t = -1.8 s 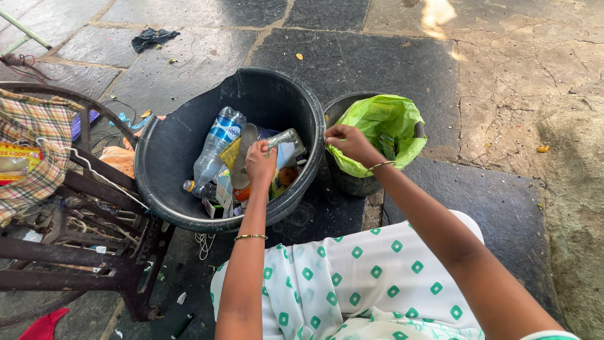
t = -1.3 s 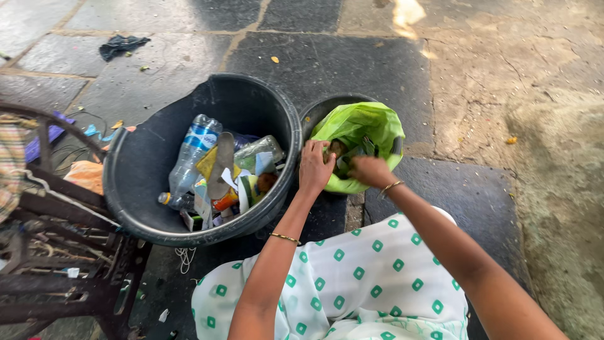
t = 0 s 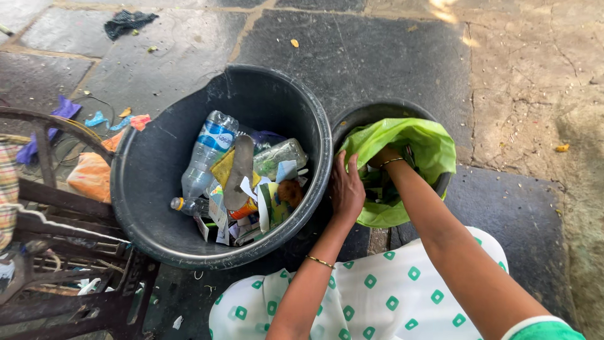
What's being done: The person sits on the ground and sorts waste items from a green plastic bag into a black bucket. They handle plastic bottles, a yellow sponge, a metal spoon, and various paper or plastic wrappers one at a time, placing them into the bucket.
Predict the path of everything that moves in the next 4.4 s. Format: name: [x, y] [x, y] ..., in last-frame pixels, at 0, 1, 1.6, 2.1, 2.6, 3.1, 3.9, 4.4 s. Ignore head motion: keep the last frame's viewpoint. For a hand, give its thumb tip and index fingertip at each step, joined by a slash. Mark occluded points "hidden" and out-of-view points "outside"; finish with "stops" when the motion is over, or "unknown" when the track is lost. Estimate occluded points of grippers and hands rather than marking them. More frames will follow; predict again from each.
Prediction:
green plastic bag: [396, 168] [399, 179] [399, 182] [393, 166] [391, 147] stops
white and red tube: hidden hidden hidden [375, 181] [372, 160] [284, 148] [236, 173] [261, 220]
banana peel: hidden hidden hidden [394, 188] [393, 170] [345, 137] [261, 200] [260, 211]
left hand: [352, 178]/[354, 154] [352, 184]/[348, 160] [351, 182]/[349, 161] [362, 173]/[359, 162] [368, 170]/[366, 165] [291, 159]/[292, 161] [236, 182]/[234, 181] [227, 186]/[215, 179]
right hand: [366, 151]/[365, 139] [356, 174]/[357, 157] [361, 186]/[362, 171] [388, 189]/[383, 176] [397, 170]/[392, 157] [341, 135]/[344, 121] [272, 189]/[267, 175] [272, 183]/[268, 171]

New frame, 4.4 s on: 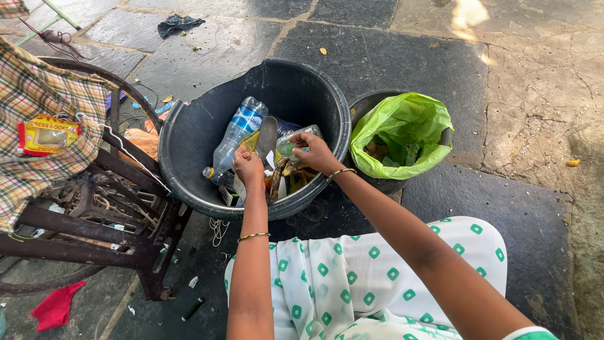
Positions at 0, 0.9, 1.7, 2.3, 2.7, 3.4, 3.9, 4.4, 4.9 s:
green plastic bag: [401, 134] [400, 144] [404, 167] [398, 166] [400, 166] [419, 134] stops
white printed paper piece: hidden hidden hidden hidden hidden [377, 120] [285, 131] [269, 142] [269, 143]
pale curled paper wrapper: hidden hidden hidden hidden hidden [394, 89] [318, 114] [300, 175] [300, 175]
left hand: [254, 154]/[244, 148] [392, 197]/[400, 181] [377, 169]/[371, 158] [379, 173]/[374, 164] [383, 170]/[376, 160] [383, 125]/[386, 111] [273, 133]/[268, 118] [264, 151]/[254, 137] [268, 153]/[248, 142]
right hand: [294, 151]/[291, 141] [398, 146]/[400, 143] [381, 181]/[377, 158] [391, 196]/[391, 191] [391, 183]/[389, 179] [395, 119]/[394, 113] [325, 137]/[323, 122] [307, 165]/[307, 156] [312, 164]/[312, 164]

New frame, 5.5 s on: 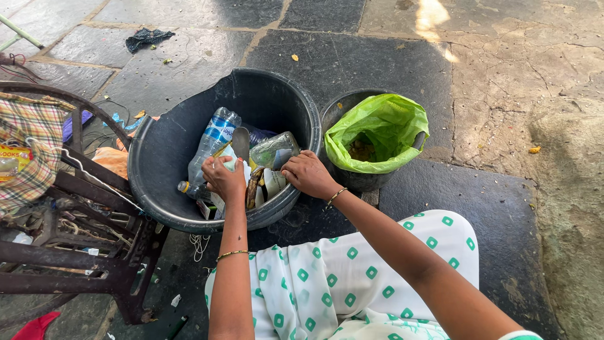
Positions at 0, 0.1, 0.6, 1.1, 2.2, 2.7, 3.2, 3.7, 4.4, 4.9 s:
green plastic bag: [377, 132] [377, 132] [377, 132] [377, 132] [374, 134] [373, 138] [367, 140] [364, 152] [378, 153] [380, 155]
left hand: [240, 163]/[231, 162] [238, 161]/[234, 164] [240, 158]/[237, 158] [311, 148]/[308, 138] [341, 164]/[321, 157] [338, 165]/[326, 162] [331, 169]/[324, 169] [331, 176]/[316, 167] [332, 172]/[327, 164] [338, 177]/[332, 168]
right hand: [283, 172]/[284, 172] [283, 173]/[284, 173] [320, 146]/[316, 142] [426, 111]/[424, 111] [416, 129]/[421, 133] [416, 139]/[420, 143] [403, 151]/[409, 149] [399, 165]/[400, 172] [419, 161]/[413, 165] [422, 163]/[415, 164]

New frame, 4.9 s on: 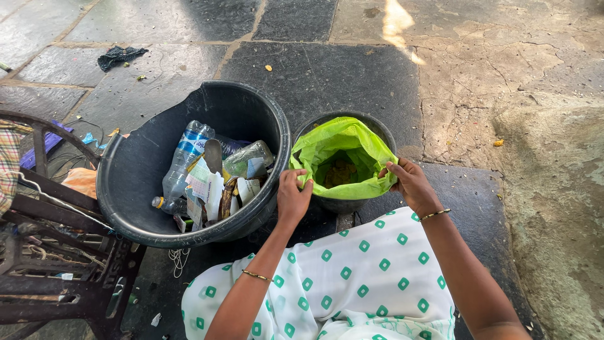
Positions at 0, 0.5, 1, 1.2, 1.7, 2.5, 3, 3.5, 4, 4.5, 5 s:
green plastic bag: [343, 158] [339, 154] [337, 150] [337, 150] [337, 145] [342, 144] [341, 142] [342, 131] [327, 109] [258, 110] [214, 133]
left hand: [311, 181]/[304, 173] [361, 181]/[356, 171] [372, 175]/[365, 157] [368, 168]/[362, 151] [357, 142]/[351, 129] [359, 98]/[353, 96] [357, 92]/[353, 90] [321, 77]/[318, 76] [266, 60]/[261, 50] [184, 69]/[141, 45] [127, 115]/[99, 92]
right hand: [390, 162]/[384, 164] [387, 161]/[381, 163] [395, 160]/[390, 153] [402, 163]/[396, 158] [393, 167]/[385, 166] [367, 163]/[378, 146] [364, 163]/[374, 152] [380, 131]/[382, 132] [384, 91]/[386, 94] [334, 71]/[337, 71] [278, 110]/[283, 108]

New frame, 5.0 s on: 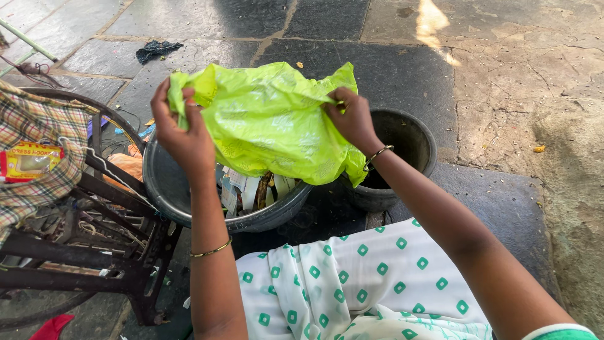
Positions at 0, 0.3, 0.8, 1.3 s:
green plastic bag: [271, 121] [267, 128] [264, 133] [267, 134]
left hand: [189, 101]/[169, 78] [174, 116]/[156, 100] [167, 132]/[153, 119] [165, 146]/[153, 134]
right hand: [323, 104]/[327, 101] [336, 119]/[336, 109] [345, 137]/[341, 143] [349, 122]/[348, 125]

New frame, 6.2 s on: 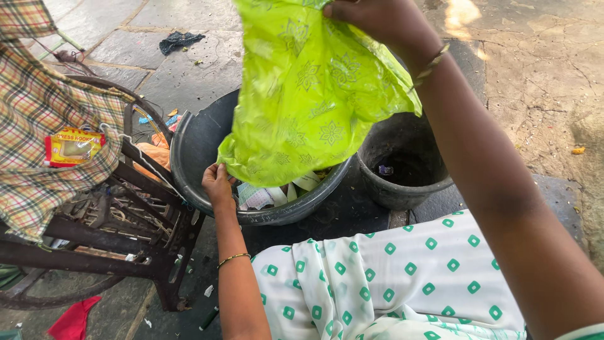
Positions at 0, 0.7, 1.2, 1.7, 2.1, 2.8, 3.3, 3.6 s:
green plastic bag: [307, 87] [315, 97] [306, 113] [301, 114] [298, 113] [300, 91] [306, 101] [322, 96]
left hand: [220, 164]/[223, 163] [202, 167]/[201, 165] [218, 160]/[219, 160] [220, 163]/[219, 160] [216, 164]/[215, 161] [209, 163]/[210, 158] [208, 162]/[209, 156] [193, 97]/[192, 84]
right hand: [326, 12]/[332, 5] [372, 41]/[372, 33] [392, 93]/[390, 67] [379, 122]/[388, 74] [375, 112]/[382, 68] [394, 54]/[391, 35] [400, 70]/[400, 52] [419, 112]/[421, 107]

